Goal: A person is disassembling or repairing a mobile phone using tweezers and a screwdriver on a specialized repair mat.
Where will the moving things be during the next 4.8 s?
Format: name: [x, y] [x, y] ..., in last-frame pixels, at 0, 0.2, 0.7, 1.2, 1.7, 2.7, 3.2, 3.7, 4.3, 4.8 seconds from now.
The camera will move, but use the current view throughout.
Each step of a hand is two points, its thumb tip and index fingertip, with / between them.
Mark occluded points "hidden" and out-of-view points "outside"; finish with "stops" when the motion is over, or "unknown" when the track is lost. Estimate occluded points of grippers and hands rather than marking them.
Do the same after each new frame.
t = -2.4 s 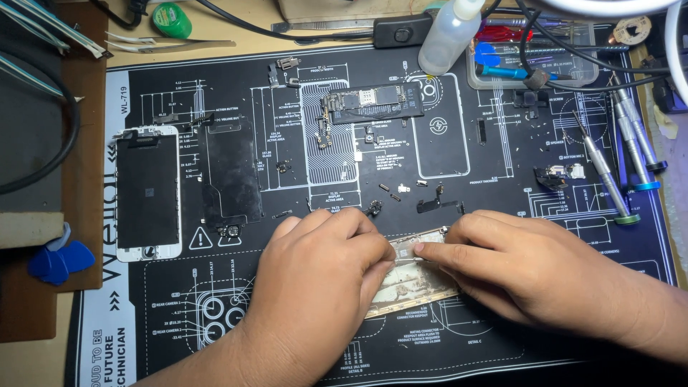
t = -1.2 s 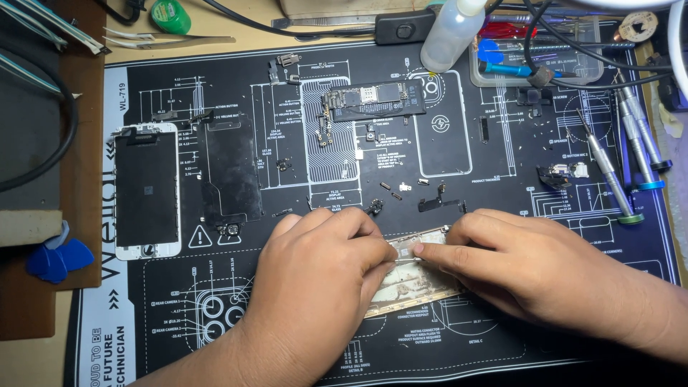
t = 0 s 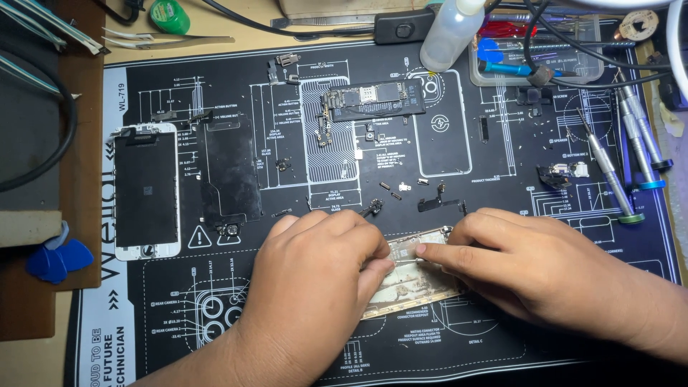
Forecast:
silver screwdriver with red cap: [413, 260] [418, 258] [435, 251] [419, 260] [415, 261] [413, 263] [407, 261] [410, 265] stops
left hand: [387, 263]/[378, 263] [383, 261]/[378, 259] [378, 268]/[364, 273] [376, 266]/[366, 269] [377, 267]/[364, 271] [378, 266]/[361, 276] stops
right hand: [456, 273]/[419, 247] [468, 260]/[434, 228] [463, 270]/[434, 235] [455, 282]/[424, 244] [443, 284]/[418, 247] [444, 288]/[423, 263] [443, 284]/[420, 261] [421, 281]/[421, 252] [422, 279]/[424, 257] [427, 279]/[425, 263]

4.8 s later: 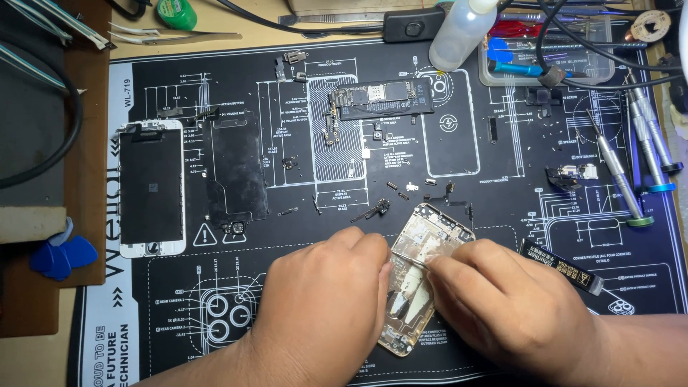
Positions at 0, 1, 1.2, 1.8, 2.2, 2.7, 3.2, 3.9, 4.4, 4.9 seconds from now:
gold phone rear housing: [417, 281] [418, 281] [417, 280] [419, 280] [418, 281] [418, 281] [413, 294] stops
silver screwdriver with red cap: [421, 266] [417, 266] [417, 264] [412, 263] [416, 264] [413, 262] [477, 248] [550, 187] [543, 179] [491, 182]
left hand: [386, 265]/[369, 278] [387, 266]/[370, 278] [388, 267]/[371, 278] [386, 266]/[370, 277] [385, 266]/[369, 278] [386, 266]/[369, 277] [380, 271]/[375, 273] [381, 260]/[391, 269] [368, 252]/[355, 259] [365, 252]/[349, 263]
right hand: [435, 280]/[434, 263] [450, 286]/[431, 265] [434, 287]/[430, 257] [449, 280]/[423, 256] [441, 282]/[432, 265] [434, 279]/[427, 257] [479, 261]/[478, 233] [521, 191]/[519, 191] [522, 181]/[512, 162] [488, 185]/[475, 174]

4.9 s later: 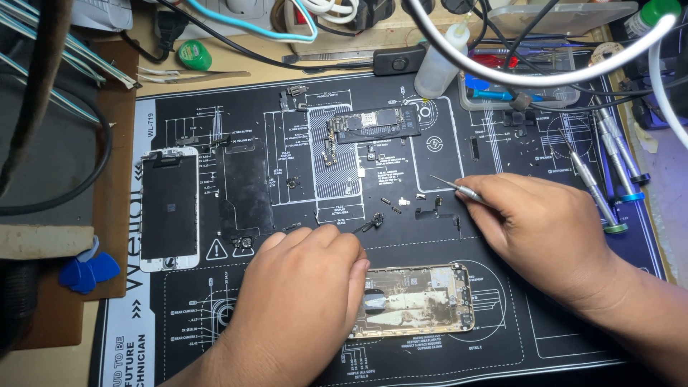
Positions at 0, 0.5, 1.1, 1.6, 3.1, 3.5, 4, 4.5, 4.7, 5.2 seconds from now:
silver screwdriver with red cap: [475, 196] [474, 196] [436, 275] [440, 264] [458, 252] [442, 256] [448, 257] [461, 259] [468, 258] [477, 281]
left hand: [362, 261]/[348, 272] [367, 261]/[359, 268] [404, 276]/[398, 275] [393, 269]/[381, 287] [375, 263]/[363, 274] [371, 262]/[358, 269] [367, 259]/[359, 269] [375, 263]/[359, 269] [391, 265]/[378, 259] [431, 267]/[433, 271]
right hand: [472, 198]/[461, 189] [467, 199]/[465, 194] [437, 276]/[420, 267] [438, 266]/[420, 252] [440, 257]/[436, 252] [433, 261]/[431, 256] [433, 264]/[433, 258] [442, 266]/[440, 263] [444, 266]/[442, 260] [454, 282]/[444, 266]

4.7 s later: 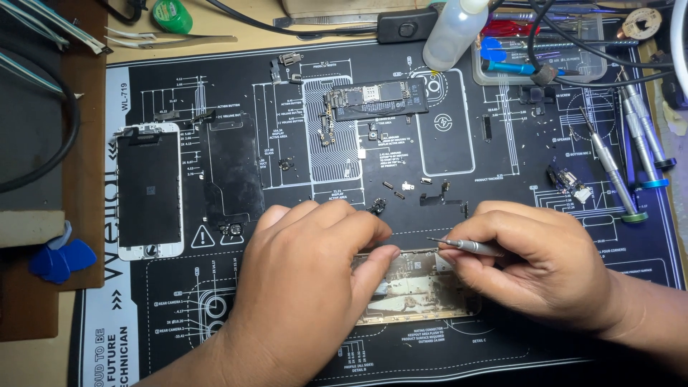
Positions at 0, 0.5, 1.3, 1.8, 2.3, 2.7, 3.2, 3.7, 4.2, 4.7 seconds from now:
gold phone rear housing: [412, 286] [425, 293] [425, 293] [421, 290] [420, 291] [415, 285] [423, 286] [424, 289] [414, 285] [411, 285]
silver screwdriver with red cap: [478, 248] [489, 275] [487, 296] [466, 281] [458, 275] [465, 262] [446, 297] [436, 295] stops
left hand: [394, 255]/[380, 248] [440, 260]/[441, 264] [446, 279]/[442, 281] [416, 275]/[428, 266] [415, 266]/[412, 265] [366, 266]/[375, 283] [390, 253]/[384, 293] [397, 245]/[385, 303] [383, 258]/[379, 275] [401, 255]/[398, 256]
right hand: [452, 257]/[450, 250] [463, 275]/[453, 258] [489, 294]/[449, 262] [470, 285]/[448, 262] [452, 275]/[438, 259] [454, 266]/[442, 246] [454, 269]/[421, 259] [449, 266]/[414, 254] stops

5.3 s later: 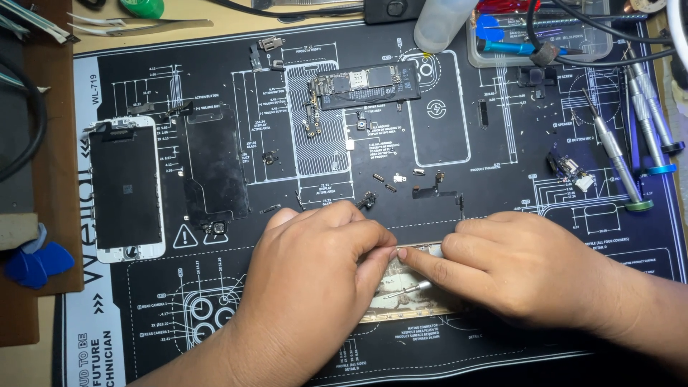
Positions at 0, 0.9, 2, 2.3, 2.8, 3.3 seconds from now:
silver screwdriver with red cap: [424, 286] [430, 283] [491, 250] [586, 165] [609, 181] [570, 128]
right hand: [441, 257]/[408, 249] [447, 261]/[408, 249] [483, 260]/[491, 235] [594, 234]/[593, 181] [595, 182]/[577, 157] [518, 139]/[644, 57]

